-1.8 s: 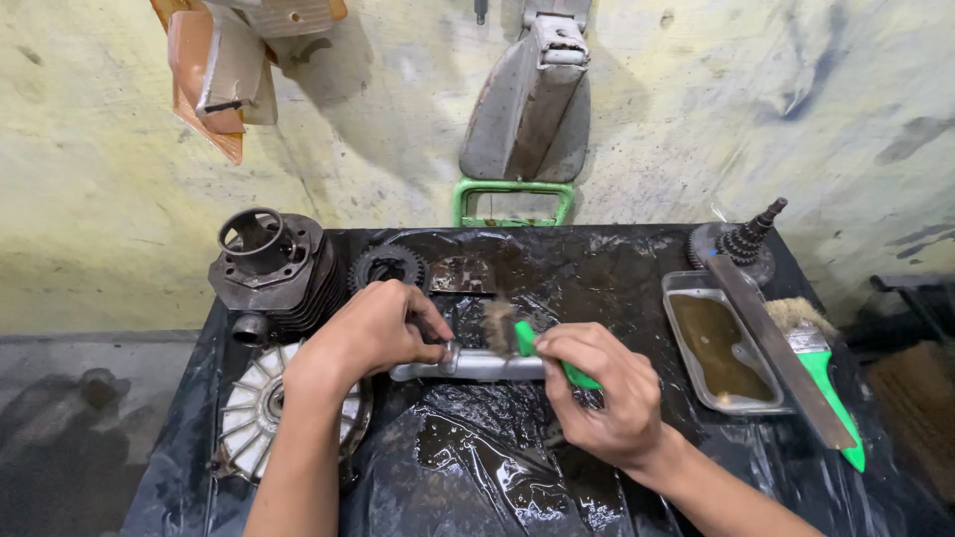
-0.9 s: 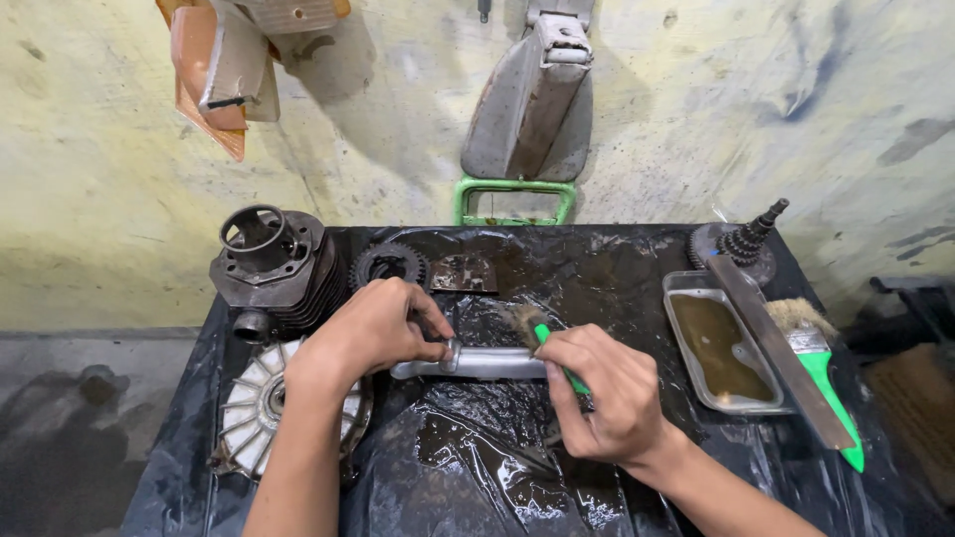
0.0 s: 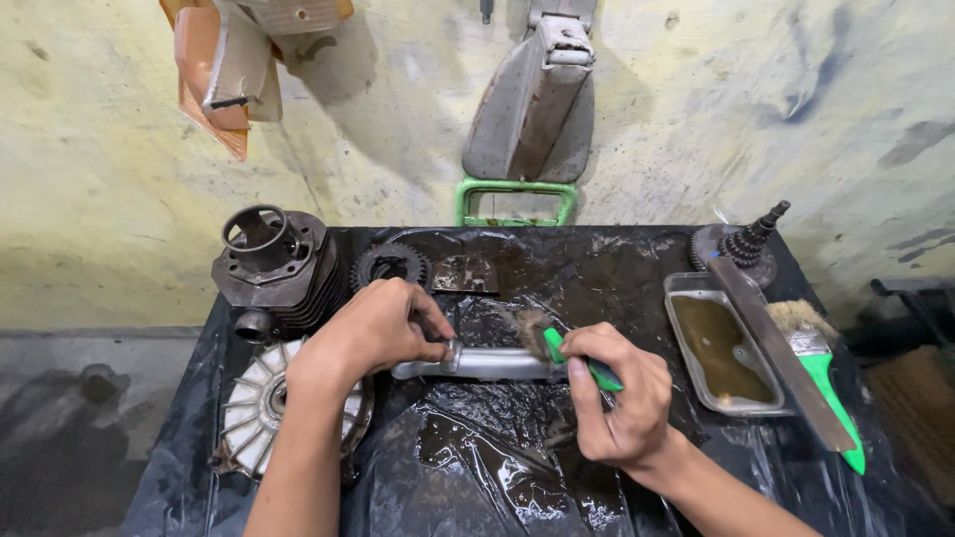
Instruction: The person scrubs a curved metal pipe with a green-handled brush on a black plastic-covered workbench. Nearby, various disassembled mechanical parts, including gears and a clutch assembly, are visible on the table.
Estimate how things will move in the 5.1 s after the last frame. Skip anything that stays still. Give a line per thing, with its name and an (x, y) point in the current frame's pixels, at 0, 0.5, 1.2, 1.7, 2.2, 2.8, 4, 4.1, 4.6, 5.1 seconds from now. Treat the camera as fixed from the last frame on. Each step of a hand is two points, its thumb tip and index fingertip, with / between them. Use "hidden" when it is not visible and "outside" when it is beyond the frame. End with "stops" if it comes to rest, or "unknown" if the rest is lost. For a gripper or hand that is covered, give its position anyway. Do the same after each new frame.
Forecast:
green-handled paintbrush: (560, 349) (561, 373) (554, 355) (544, 332) (549, 336) (568, 358) (532, 362) (549, 363) (600, 319) (550, 318)
right hand: (577, 363)/(572, 352) (582, 355)/(573, 340) (578, 335)/(583, 312) (565, 325)/(573, 296) (564, 339)/(566, 316) (600, 353)/(597, 336) (553, 329)/(553, 297) (570, 325)/(570, 297) (647, 273)/(650, 254) (583, 292)/(589, 273)

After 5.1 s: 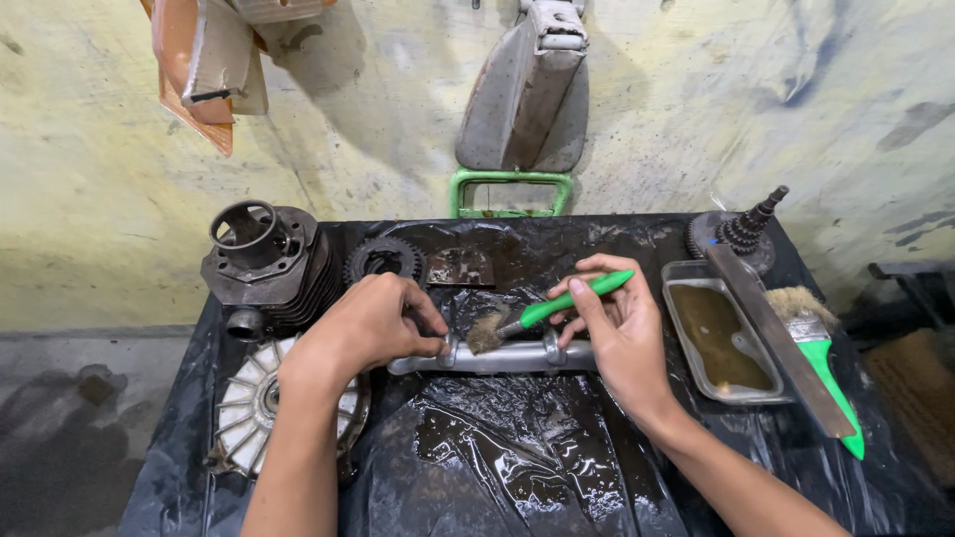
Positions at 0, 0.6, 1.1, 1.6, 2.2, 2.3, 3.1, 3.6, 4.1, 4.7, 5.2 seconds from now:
green-handled paintbrush: (546, 310) (584, 337) (509, 367) (621, 305) (630, 289) (635, 291) (652, 292) (662, 302) (666, 299) (654, 300) (668, 318)
left hand: (442, 352)/(441, 339) (442, 351)/(439, 340) (437, 352)/(439, 345) (480, 295)/(458, 306) (534, 353)/(515, 349) (536, 353)/(516, 349) (551, 345)/(526, 349) (558, 326)/(526, 346) (576, 333)/(568, 334) stops
right hand: (579, 284)/(585, 264) (621, 308)/(625, 302) (530, 361)/(521, 335) (666, 263)/(673, 244) (644, 233)/(637, 208) (642, 238)/(632, 214) (688, 240)/(690, 211) (689, 237)/(683, 213) (702, 233)/(697, 213) (686, 240)/(683, 214) (678, 250)/(665, 228)

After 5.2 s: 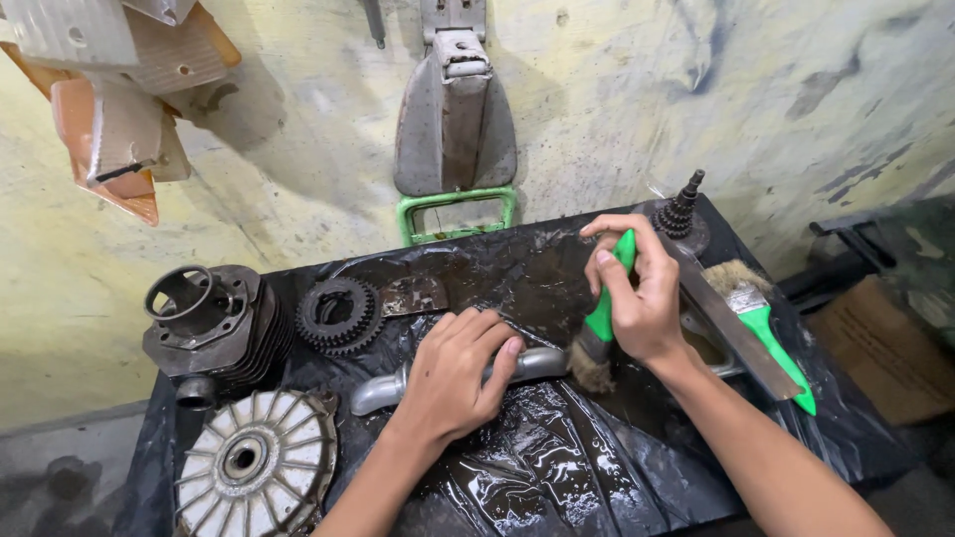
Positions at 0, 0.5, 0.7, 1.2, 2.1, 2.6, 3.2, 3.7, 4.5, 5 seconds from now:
left hand: (518, 342)/(515, 350) (518, 343)/(512, 355) (518, 344)/(512, 356) (517, 343)/(510, 358) (515, 341)/(502, 366) (515, 341)/(501, 367) (513, 340)/(500, 369) (513, 337)/(498, 366) (513, 339)/(497, 367) (501, 336)/(490, 359)

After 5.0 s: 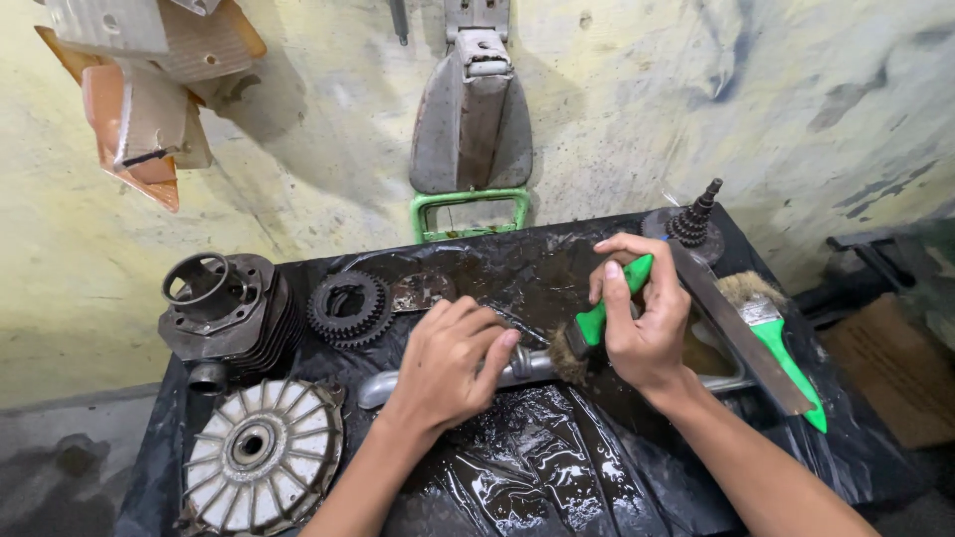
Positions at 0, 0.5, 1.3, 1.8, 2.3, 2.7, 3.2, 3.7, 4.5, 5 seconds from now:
green-handled paintbrush: (598, 318) (598, 321) (604, 306) (543, 327) (608, 389) (655, 422) (576, 424) (496, 401) (482, 396) (508, 399)
curved silver metal pipe: (475, 371) (470, 378) (467, 379) (468, 380) (468, 378) (471, 384) (469, 415) (471, 426) (463, 421) (461, 423)
left hand: (513, 336)/(500, 359) (409, 372)/(408, 349) (420, 402)/(415, 364) (407, 398)/(402, 369) (403, 409)/(400, 368) (405, 411)/(403, 374) (408, 431)/(399, 424) (399, 434)/(396, 430) (394, 440)/(398, 431) (417, 424)/(400, 413)
right hand: (614, 260)/(600, 248) (616, 262)/(600, 249) (626, 257)/(620, 246) (567, 307)/(577, 264) (662, 361)/(679, 341) (721, 400)/(742, 386) (617, 418)/(648, 401) (510, 395)/(528, 373) (511, 406)/(517, 409) (541, 408)/(554, 407)

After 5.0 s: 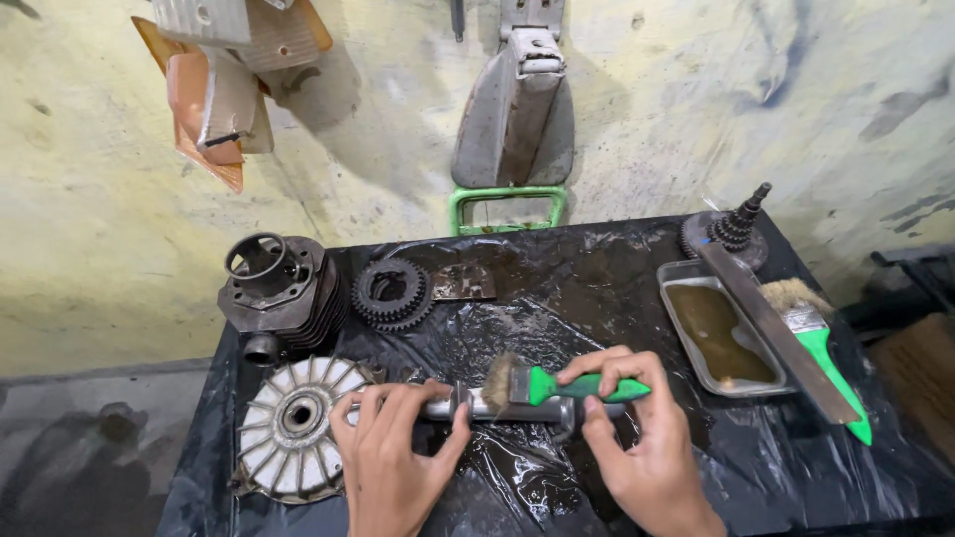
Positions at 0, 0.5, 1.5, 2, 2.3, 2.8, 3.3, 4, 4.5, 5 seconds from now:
green-handled paintbrush: (558, 386) (577, 381) (557, 387) (559, 390) (590, 422) (566, 393) (581, 420) (551, 421) (550, 418) (640, 405)
right hand: (591, 397)/(604, 397) (608, 400)/(624, 398) (584, 417)/(593, 414) (584, 418)/(587, 417) (624, 444)/(623, 447) (588, 422)/(585, 407) (615, 443)/(603, 443) (574, 449)/(566, 448) (580, 438)/(566, 440) (683, 438)/(693, 438)

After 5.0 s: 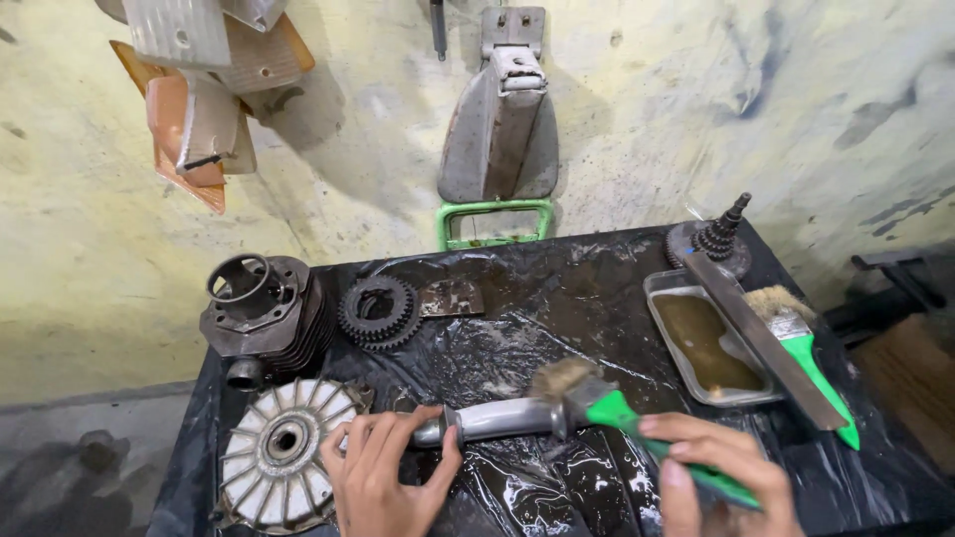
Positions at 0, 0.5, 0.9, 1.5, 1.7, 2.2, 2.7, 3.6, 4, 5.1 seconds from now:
green-handled paintbrush: (630, 422) (627, 393) (643, 405) (588, 415) (575, 401) (555, 380) (554, 386) (524, 409) stops
right hand: (674, 455)/(683, 455) (649, 414)/(642, 402) (673, 425)/(667, 420) (612, 470)/(610, 459) (596, 463)/(587, 446) (576, 429)/(558, 417) (576, 426)/(561, 407) (535, 445)/(527, 421) (542, 456)/(533, 447) (539, 452)/(526, 440)

